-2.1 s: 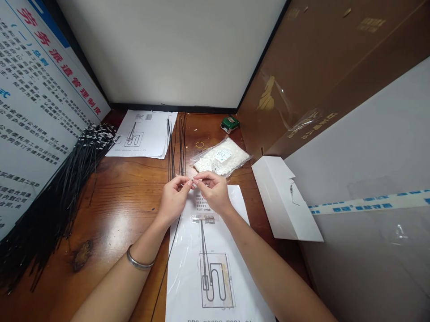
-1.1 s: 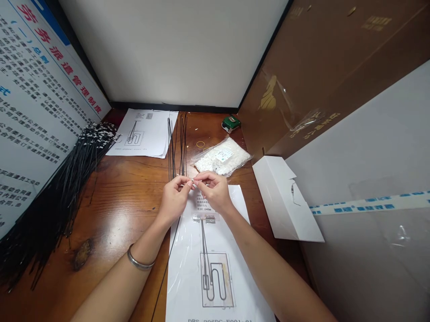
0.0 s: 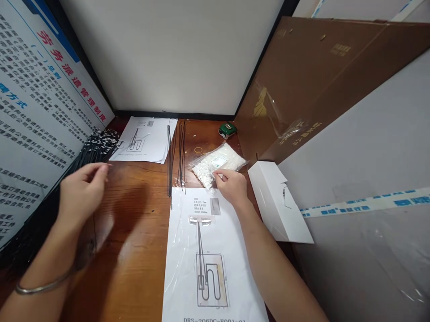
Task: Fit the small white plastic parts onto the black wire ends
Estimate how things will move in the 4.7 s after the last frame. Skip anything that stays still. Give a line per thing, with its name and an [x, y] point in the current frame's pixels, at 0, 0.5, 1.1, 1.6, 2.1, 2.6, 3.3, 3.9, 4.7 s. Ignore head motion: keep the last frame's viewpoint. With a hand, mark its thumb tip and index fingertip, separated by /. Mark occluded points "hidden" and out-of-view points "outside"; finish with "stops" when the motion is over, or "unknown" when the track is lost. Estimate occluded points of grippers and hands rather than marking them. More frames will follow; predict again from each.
thin black wire: hidden hidden [181, 156] [161, 201] [161, 203] [162, 204] [152, 248] [160, 244] [160, 250]
left hand: [108, 169]/[111, 169] [153, 177]/[154, 173] [177, 178]/[175, 178] [157, 207]/[155, 213] unknown
right hand: [217, 174]/[213, 175] [214, 176]/[212, 173] [213, 175]/[211, 174] [213, 174]/[212, 172] [211, 175]/[209, 176] [213, 173]/[210, 174] [214, 173]/[210, 173] [181, 186]/[179, 186] [179, 186]/[177, 185]

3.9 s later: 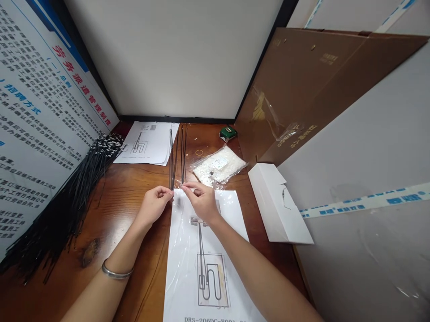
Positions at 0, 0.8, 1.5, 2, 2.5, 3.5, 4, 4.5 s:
left hand: [175, 191]/[173, 195] [173, 187]/[172, 191] [185, 188]/[183, 190] [184, 188]/[183, 192] [184, 188]/[184, 193] [186, 192]/[186, 197] [188, 192]/[184, 196] [186, 189]/[185, 194]
right hand: [182, 187]/[180, 187] [180, 186]/[178, 186] [187, 183]/[185, 182] [186, 183]/[185, 182] [183, 187]/[183, 185] [189, 182]/[190, 180] stops

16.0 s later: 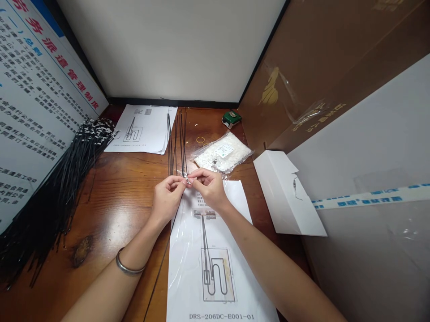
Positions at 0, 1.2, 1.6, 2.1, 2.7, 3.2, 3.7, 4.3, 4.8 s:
thin black wire: [167, 248] [88, 212] hidden hidden hidden hidden hidden hidden hidden
thin black wire: hidden [176, 159] [176, 159] [176, 166] [160, 225] [160, 235] [149, 240] [162, 251] [168, 251]
left hand: [189, 179]/[188, 182] [90, 157]/[93, 151] [147, 166]/[141, 166] [177, 190]/[174, 197] [143, 273]/[133, 297] [162, 211]/[159, 217] [154, 203]/[154, 205] [160, 224]/[160, 232] [180, 177]/[182, 180]
right hand: [188, 179]/[189, 179] [223, 167]/[214, 163] [215, 166]/[213, 165] [215, 163]/[214, 164] [216, 163]/[216, 165] [219, 162]/[215, 163] [207, 165]/[202, 167] [179, 191]/[178, 192] [174, 203]/[172, 203]

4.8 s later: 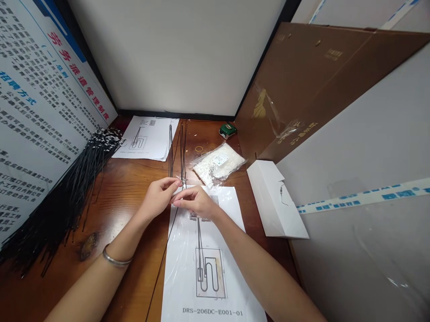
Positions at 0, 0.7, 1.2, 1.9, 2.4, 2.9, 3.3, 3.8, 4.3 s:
thin black wire: [166, 248] [198, 242] [172, 242] [170, 247] [171, 240] [172, 239] [169, 240] stops
left hand: [179, 182]/[181, 184] [176, 174]/[176, 175] [166, 160]/[165, 161] [188, 182]/[188, 186] [187, 185]/[187, 192] [184, 184]/[186, 190] [184, 184]/[185, 190] stops
right hand: [173, 204]/[171, 204] [181, 190]/[180, 190] [172, 207]/[171, 207] [192, 177]/[191, 178] [187, 181]/[187, 179] [188, 181]/[188, 179] [187, 181]/[186, 179] [185, 183]/[185, 185] [186, 182]/[186, 184]

